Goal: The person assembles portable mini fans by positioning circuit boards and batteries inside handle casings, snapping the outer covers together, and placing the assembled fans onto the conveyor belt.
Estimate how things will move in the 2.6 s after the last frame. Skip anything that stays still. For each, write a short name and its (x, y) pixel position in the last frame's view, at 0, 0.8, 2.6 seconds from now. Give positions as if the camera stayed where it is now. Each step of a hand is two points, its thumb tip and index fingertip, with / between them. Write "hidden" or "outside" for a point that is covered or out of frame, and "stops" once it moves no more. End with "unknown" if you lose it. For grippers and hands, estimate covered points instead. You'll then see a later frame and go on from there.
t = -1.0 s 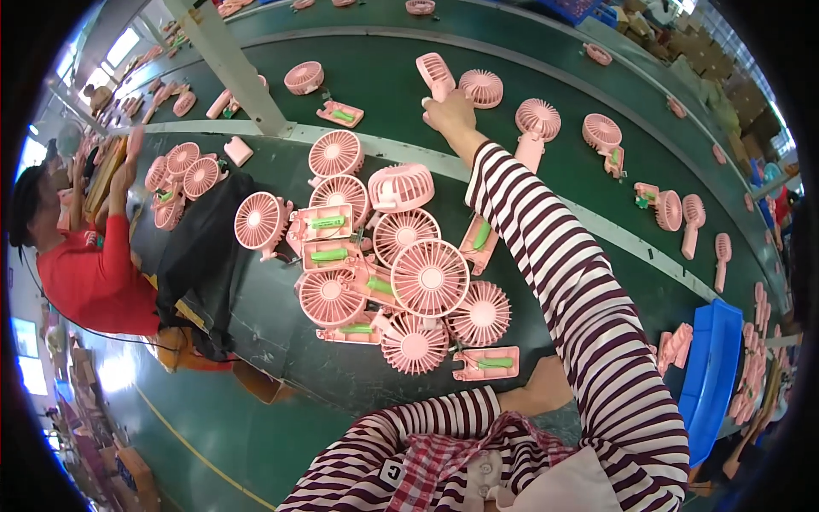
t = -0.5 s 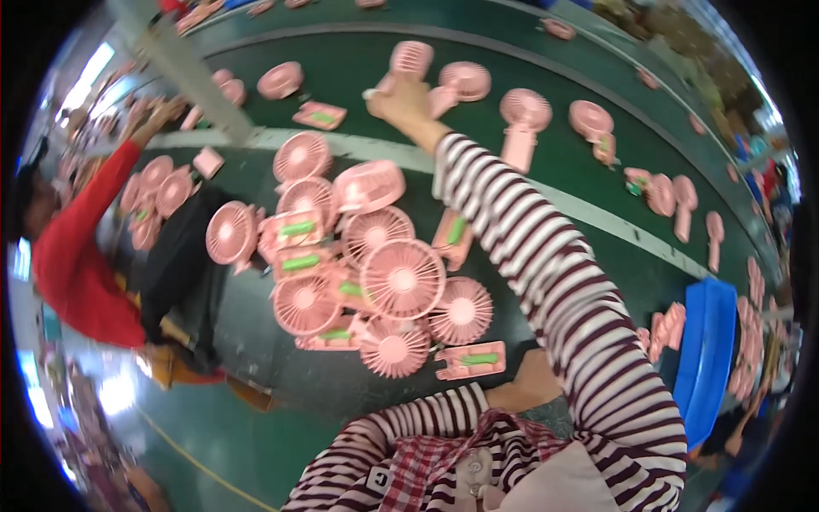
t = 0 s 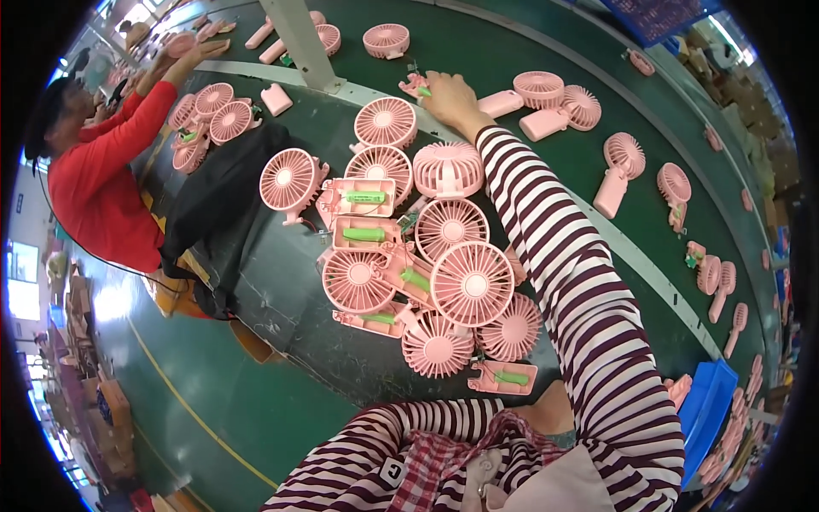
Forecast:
assembled pink mini fan: (525, 95) (525, 95) (547, 104)
pink fan with open handle casing and green battery: (417, 87) (620, 331) (584, 423)
left hand: (590, 398)/(595, 382) (596, 383)/(609, 352) (586, 396)/(586, 398)
right hand: (421, 98)/(426, 76) (619, 331)/(617, 299) (544, 154)/(561, 134)

